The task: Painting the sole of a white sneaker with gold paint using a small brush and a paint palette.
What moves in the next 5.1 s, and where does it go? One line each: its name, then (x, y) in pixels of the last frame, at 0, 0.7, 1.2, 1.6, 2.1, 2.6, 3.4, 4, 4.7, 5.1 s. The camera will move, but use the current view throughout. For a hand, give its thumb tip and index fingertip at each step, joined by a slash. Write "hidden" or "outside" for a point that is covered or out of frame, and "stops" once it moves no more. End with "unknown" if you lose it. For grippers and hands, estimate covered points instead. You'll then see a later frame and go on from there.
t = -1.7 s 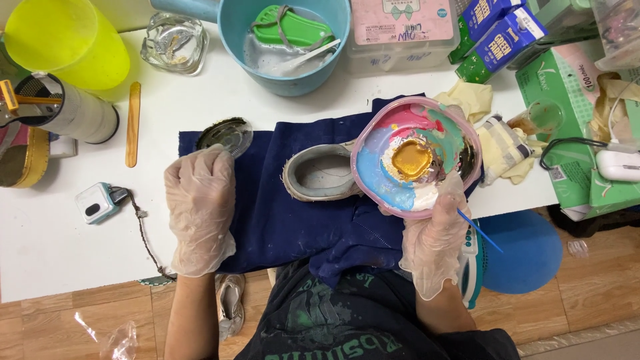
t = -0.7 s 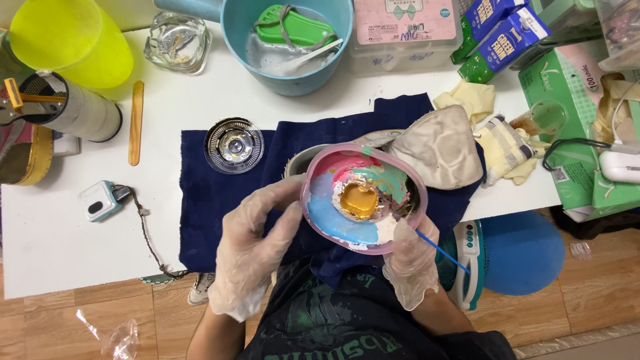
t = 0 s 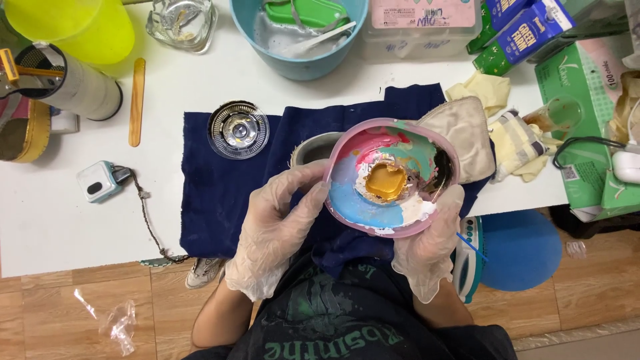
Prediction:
pink paint palette with gold center: (390, 179) (393, 204) (389, 210) (386, 211) (388, 207) (383, 205) (376, 174) (369, 165) (378, 171) (351, 163)
small blue paintbrush: (461, 238) (468, 241) (464, 245) (465, 245) (464, 238) (460, 239) (425, 231) (417, 227) (420, 231) (440, 235)
left hand: (328, 187)/(335, 165) (355, 239)/(370, 194) (341, 247)/(359, 203) (336, 249)/(356, 206) (349, 255)/(360, 209) (346, 256)/(354, 209) (362, 241)/(352, 200) (374, 226)/(353, 193) (378, 234)/(368, 197) (349, 225)/(334, 202)
right hand: (422, 201)/(446, 187) (457, 203)/(437, 161) (465, 209)/(431, 169) (464, 208)/(430, 173) (457, 200)/(423, 166) (451, 190)/(413, 171) (369, 223)/(376, 208) (377, 223)/(376, 220) (379, 233)/(380, 232) (396, 228)/(382, 208)

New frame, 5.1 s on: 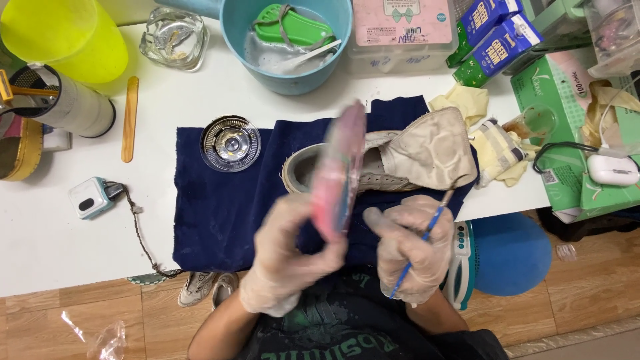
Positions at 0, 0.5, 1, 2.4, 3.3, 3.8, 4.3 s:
pink paint palette with gold center: (338, 172) (287, 145) (356, 172) (308, 221) (176, 244) (153, 242) (165, 231)
small blue paintbrush: (424, 238) (459, 236) (474, 230) (443, 233) (487, 224) (485, 238) (477, 232)
left hand: (339, 232)/(323, 210) (247, 184)/(252, 154) (314, 205)/(326, 176) (220, 222)/(315, 166) (105, 280)/(164, 186) (86, 280)/(122, 199) (102, 259)/(141, 192)
right hand: (382, 233)/(369, 214) (437, 225)/(426, 209) (424, 226)/(445, 201) (400, 262)/(402, 215) (516, 227)/(481, 206) (507, 238)/(475, 244) (497, 233)/(450, 223)

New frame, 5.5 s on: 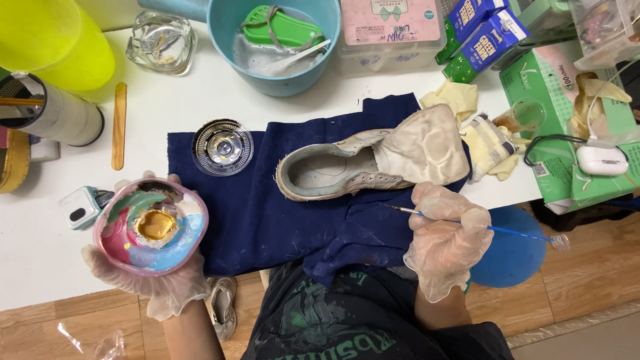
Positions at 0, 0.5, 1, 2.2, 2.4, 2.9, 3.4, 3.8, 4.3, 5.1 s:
pink paint palette with gold center: (153, 226) (154, 224) (153, 211) (146, 203) stops
clear plastic lid with dark paint: (222, 147) (222, 147) (222, 147) (222, 147) (222, 147) (222, 147) (229, 143) (331, 189) (371, 198) (363, 211)
small blue paintbrush: (470, 223) (467, 221) (465, 221) (456, 217) (479, 224) (458, 220) (461, 222) (454, 222) (430, 220) (429, 214)
left hand: (89, 249)/(125, 189) (94, 223)/(91, 204) (106, 216)/(70, 197) (87, 177)/(88, 159) (109, 168)/(112, 147) (242, 188)/(212, 113) (247, 173)/(221, 96) (349, 228)/(320, 123) (399, 213)/(382, 173) (329, 190)/(382, 181)
right hand: (469, 236)/(467, 219) (467, 236)/(464, 216) (469, 207)/(422, 211) (437, 242)/(441, 206) (506, 160)/(501, 142) (444, 266)/(456, 208) (462, 207)/(423, 210) (459, 217)/(434, 199) (405, 209)/(401, 204) (394, 194)/(406, 185)

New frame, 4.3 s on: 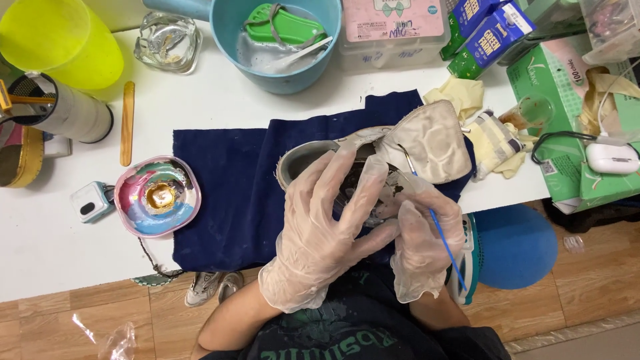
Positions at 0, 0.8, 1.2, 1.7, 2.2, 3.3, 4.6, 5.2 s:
clear plastic lid with dark paint: (370, 192) (359, 203) (347, 215) (314, 217) (301, 214) (293, 212) (290, 210) (282, 211)
small blue paintbrush: (434, 217) (430, 209) (408, 209) (454, 216) (527, 242) (404, 264) (396, 270) (397, 269)
left hand: (399, 208)/(380, 167) (328, 184)/(383, 175) (321, 187)/(377, 169) (290, 184)/(344, 155) (293, 171)/(360, 152) (285, 177)/(348, 152) (283, 170)/(342, 148) (277, 171)/(339, 149)
right hand: (408, 206)/(405, 200) (395, 189)/(406, 179) (376, 190)/(382, 177) (437, 191)/(440, 179) (559, 272)/(528, 246) (390, 226)/(363, 231) (367, 270)/(374, 248) (371, 248)/(370, 245)

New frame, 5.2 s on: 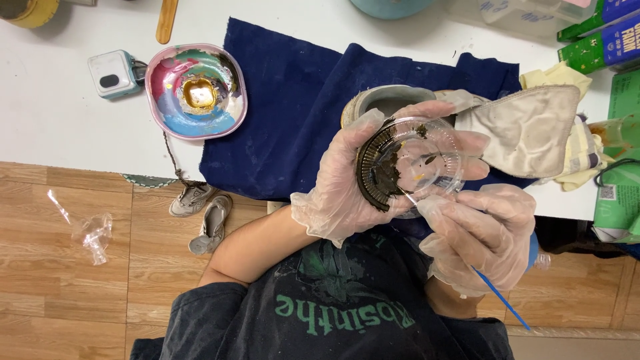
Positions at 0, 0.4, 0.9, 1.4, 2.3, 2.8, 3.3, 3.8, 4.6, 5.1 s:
clear plastic lid with dark paint: (409, 166) (408, 167) (406, 169) (406, 169) (403, 162) (406, 171) (388, 161) (383, 161) (312, 128) (464, 181)
small blue paintbrush: (464, 258) (463, 257) (464, 260) (465, 258) (458, 255) (460, 258) (479, 261) (511, 269) (504, 266) (543, 238)
left hand: (380, 112)/(454, 109) (378, 115)/(453, 111) (377, 116)/(452, 115) (378, 116)/(451, 115) (375, 108)/(445, 105) (384, 114)/(448, 119) (361, 106)/(421, 107) (355, 102)/(423, 104) (312, 142)/(346, 132) (420, 174)/(458, 160)
right hand: (439, 228)/(438, 224) (438, 225)/(437, 225) (430, 244)/(437, 224) (439, 237)/(439, 222) (435, 239)/(433, 220) (421, 238)/(416, 212) (468, 234)/(437, 216) (501, 254)/(463, 217) (506, 237)/(464, 214) (506, 225)/(516, 212)

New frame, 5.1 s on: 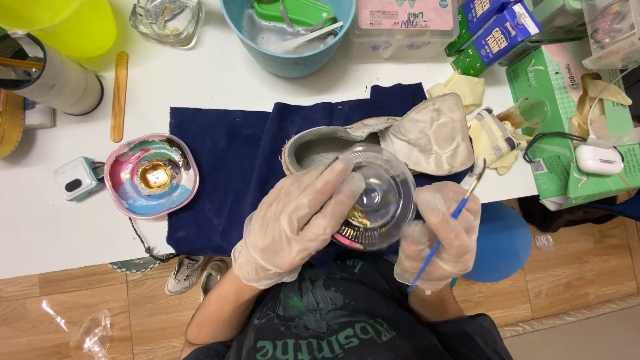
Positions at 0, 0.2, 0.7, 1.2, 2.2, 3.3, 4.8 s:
clear plastic lid with dark paint: (370, 197) (372, 200) (365, 216) (359, 216) (356, 161) (389, 197) (405, 217)
small blue paintbrush: (446, 227) (435, 227) (431, 233) (424, 243) (447, 227) (438, 227) (457, 228)
left hand: (337, 200)/(352, 182) (340, 201)/(357, 178) (331, 210)/(333, 198) (317, 212)/(317, 207) (347, 171)/(344, 166) (349, 191)/(357, 177) (285, 186)/(280, 191)
right hand: (418, 224)/(418, 212) (407, 226)/(406, 207) (405, 251)/(391, 220) (406, 234)/(388, 226) (413, 228)/(430, 201) (438, 224)/(415, 213) (449, 223)/(422, 225)

